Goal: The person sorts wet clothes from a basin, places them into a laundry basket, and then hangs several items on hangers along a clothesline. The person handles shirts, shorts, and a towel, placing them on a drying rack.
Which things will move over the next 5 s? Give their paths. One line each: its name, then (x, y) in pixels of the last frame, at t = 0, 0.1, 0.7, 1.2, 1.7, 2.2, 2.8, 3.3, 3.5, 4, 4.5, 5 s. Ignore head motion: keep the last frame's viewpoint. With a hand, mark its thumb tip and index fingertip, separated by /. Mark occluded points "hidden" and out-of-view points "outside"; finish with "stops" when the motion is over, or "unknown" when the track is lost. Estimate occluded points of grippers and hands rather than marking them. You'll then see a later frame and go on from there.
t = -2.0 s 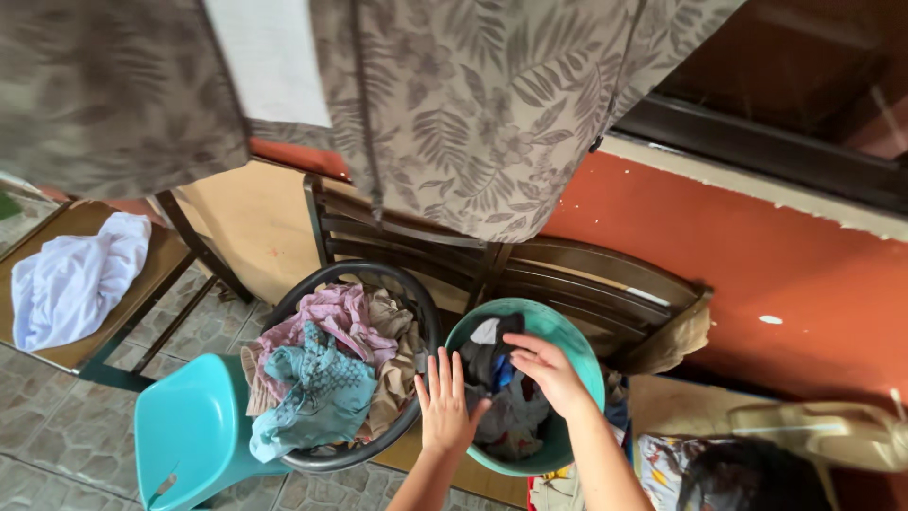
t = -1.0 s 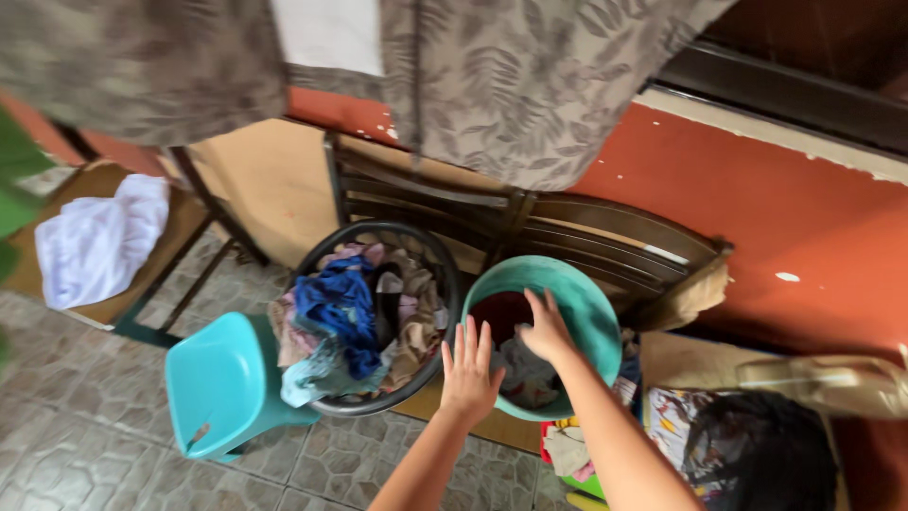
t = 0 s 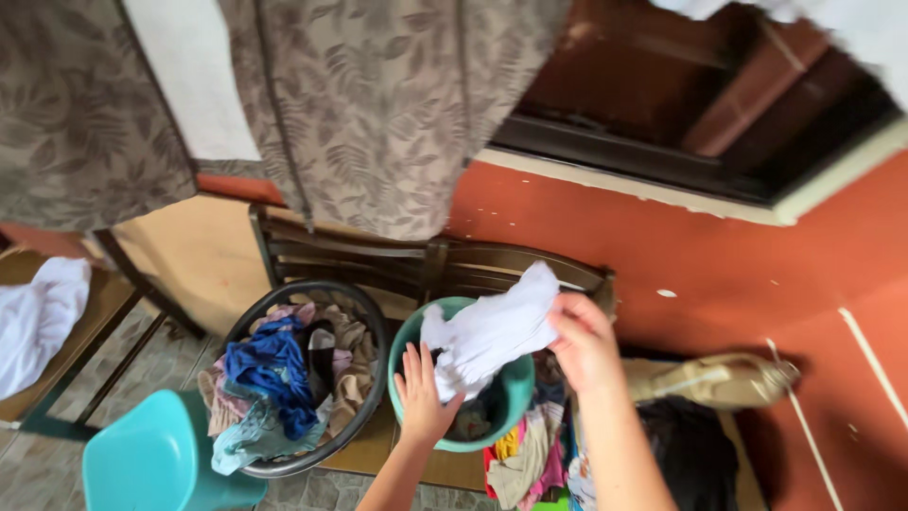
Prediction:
white V-neck T-shirt: (492, 332) (536, 322) (721, 443) (652, 415) (654, 421) outside outside outside outside outside outside outside
left hand: (461, 397)/(423, 344) (484, 380)/(462, 342) (604, 412)/(601, 407) (516, 352)/(504, 337) (517, 359)/(524, 328) (416, 316)/(409, 305) (245, 348)/(267, 337) (183, 284)/(213, 288) outside outside/(409, 499) outside outside
right hand: (556, 318)/(556, 305) (612, 300)/(612, 283) (892, 338)/(881, 292) (848, 358)/(851, 339) (898, 358)/(901, 346) outside outside outside outside outside outside outside

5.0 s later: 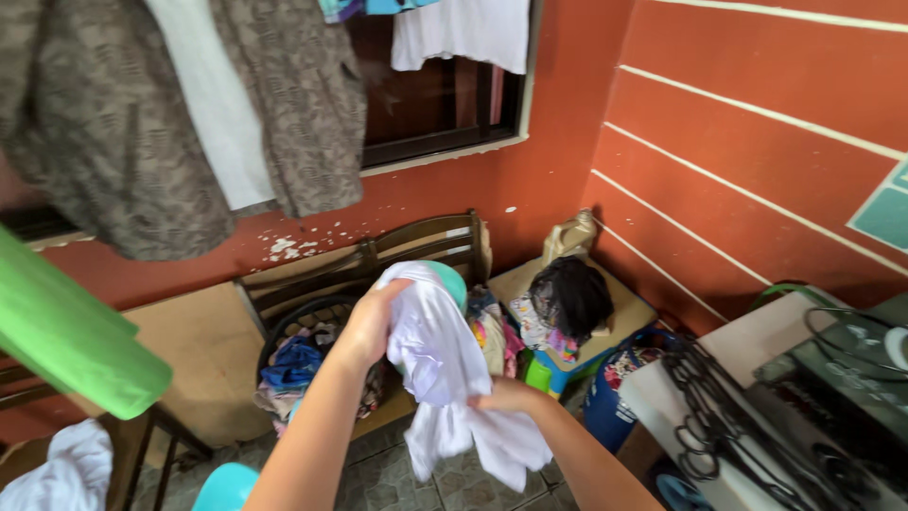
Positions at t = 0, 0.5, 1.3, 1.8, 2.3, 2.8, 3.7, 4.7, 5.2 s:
white V-neck T-shirt: (447, 369) (432, 380) (444, 363) (504, 382) (568, 397) (608, 391) (499, 367) (528, 394) (509, 382)
black plastic hanger: hidden hidden hidden hidden hidden hidden (741, 421) (603, 342) (551, 342)
left hand: (408, 279)/(422, 273) (395, 308)/(366, 265) (461, 315)/(455, 310) (439, 317)/(456, 320) (533, 392)/(540, 386) (568, 409)/(576, 398) (490, 328)/(516, 309) (505, 338)/(520, 306) (523, 336)/(531, 316)
right hand: (471, 403)/(469, 384) (443, 342)/(427, 308) (469, 336)/(467, 318) (559, 336)/(546, 333) (618, 316)/(605, 309) (674, 305)/(660, 297) (760, 429)/(757, 413) (665, 375)/(663, 364) (570, 342)/(567, 335)

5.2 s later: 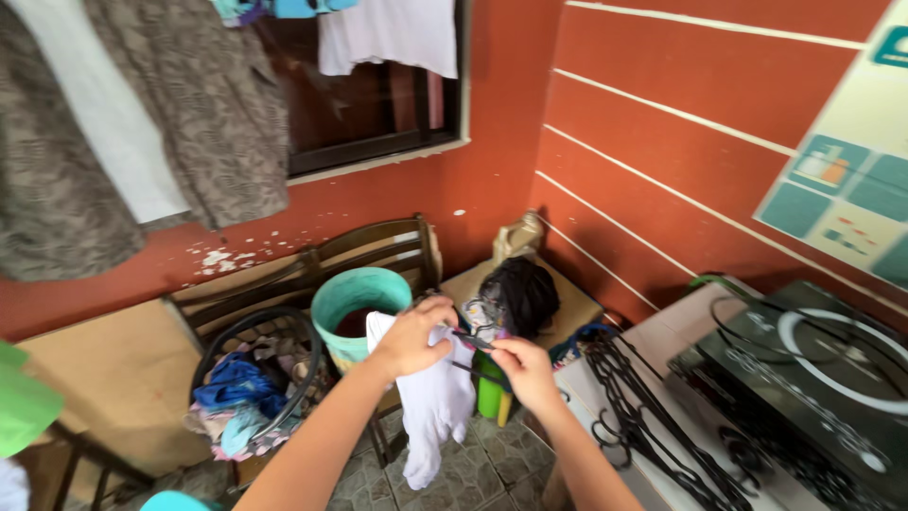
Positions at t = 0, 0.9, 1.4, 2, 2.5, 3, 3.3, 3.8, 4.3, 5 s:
white V-neck T-shirt: (430, 397) (266, 447) outside outside (234, 393) (350, 327) (381, 279) (465, 166) (467, 72) outside
black plastic hanger: (475, 352) (252, 337) (13, 444) outside (125, 305) (286, 215) (340, 163) (439, 11) outside outside
turquoise and purple cartoon towel: (284, 10) (284, 10) (284, 10) (284, 10) (284, 10) (284, 10) (284, 10) (284, 10) outside outside
left hand: (444, 349)/(452, 327) (97, 397)/(95, 376) outside outside outside (194, 235)/(196, 232) (265, 172)/(267, 170) (318, 19)/outside outside outside
right hand: (494, 351)/(491, 343) (324, 394)/(315, 390) (179, 437)/(161, 432) (18, 401)/outside (249, 278)/(250, 270) (382, 211)/(380, 196) (430, 169)/(427, 171) (516, 24)/(516, 22) outside outside

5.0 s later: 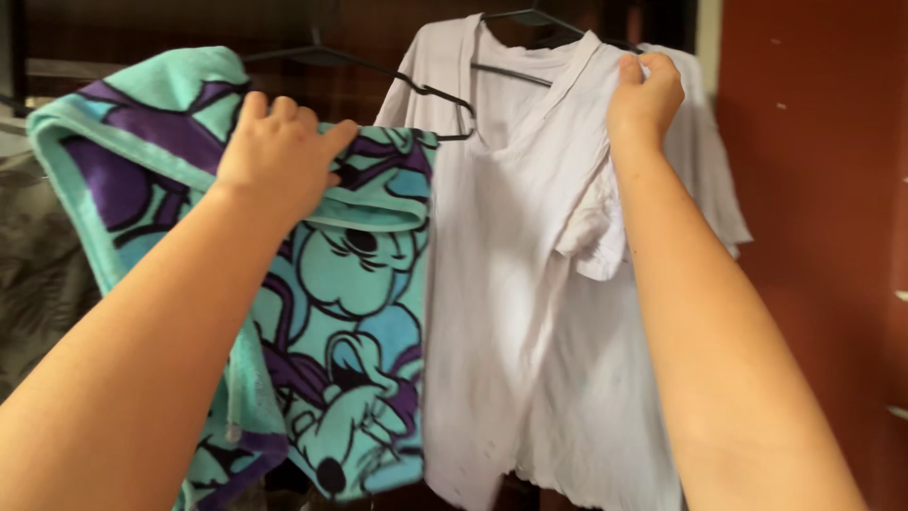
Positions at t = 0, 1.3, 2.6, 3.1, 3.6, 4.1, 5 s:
white V-neck T-shirt: (514, 248) (562, 270) (532, 428) stops
turquoise and purple cartoon towel: (284, 270) (294, 283) hidden hidden hidden (384, 408) (384, 408)
left hand: (334, 179)/(346, 121) (368, 194)/(353, 107) outside outside outside outside unknown
right hand: (631, 58)/(639, 62) (608, 98)/(652, 46) outside outside outside outside unknown

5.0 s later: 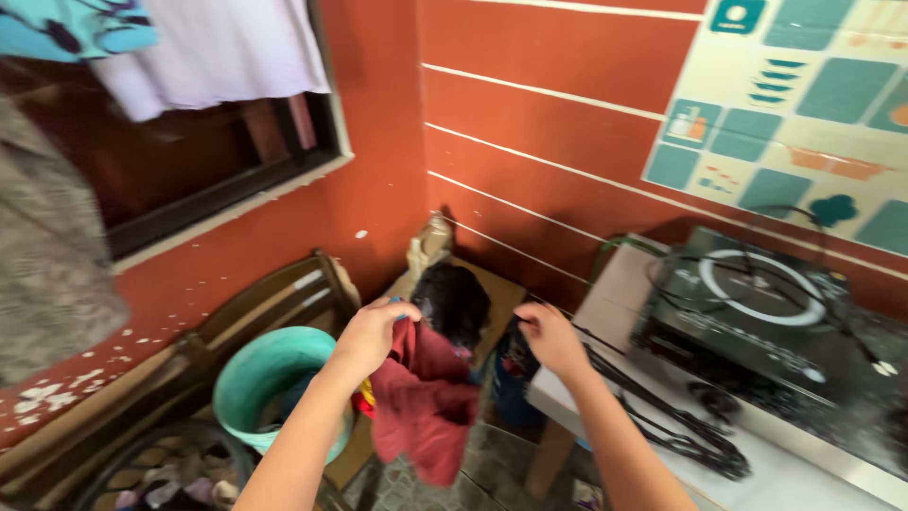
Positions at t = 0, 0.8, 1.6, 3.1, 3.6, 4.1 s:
maroon shorts with blue stripes: (423, 397) (468, 399) outside outside hidden hidden
black plastic hanger: (603, 366) (598, 269) (422, 414) outside hidden hidden
left hand: (392, 325)/(413, 318) (430, 346)/(443, 314) (312, 484)/(322, 416) outside unknown
right hand: (527, 327)/(523, 314) (625, 325)/(617, 316) (457, 418)/(446, 405) outside unknown

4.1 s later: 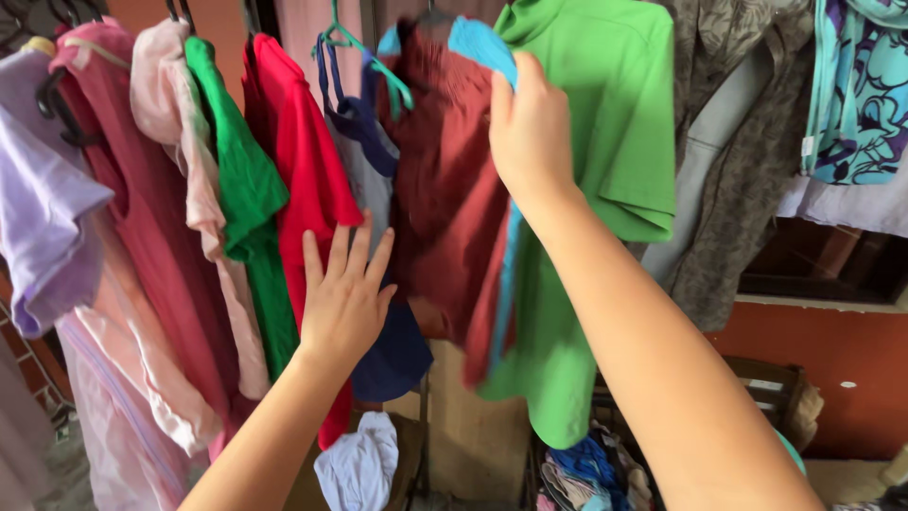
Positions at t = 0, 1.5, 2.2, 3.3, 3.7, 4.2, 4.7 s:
light blue denim garment: (722, 459) (722, 459) (722, 459) (710, 416) (642, 399) (638, 449) (638, 449)
left hand: (392, 289)/(387, 229) (767, 435)/(795, 405) (725, 478)/(691, 428) (717, 447)/(680, 406) (659, 407)/(641, 378) (685, 458)/(670, 430) (703, 455)/(672, 422)
right hand: (498, 73)/(508, 62) (886, 456)/(895, 408) (774, 490)/(777, 458) (716, 411)/(706, 405) (697, 435)/(691, 427) (669, 499)/(659, 493) (713, 416)/(706, 410)

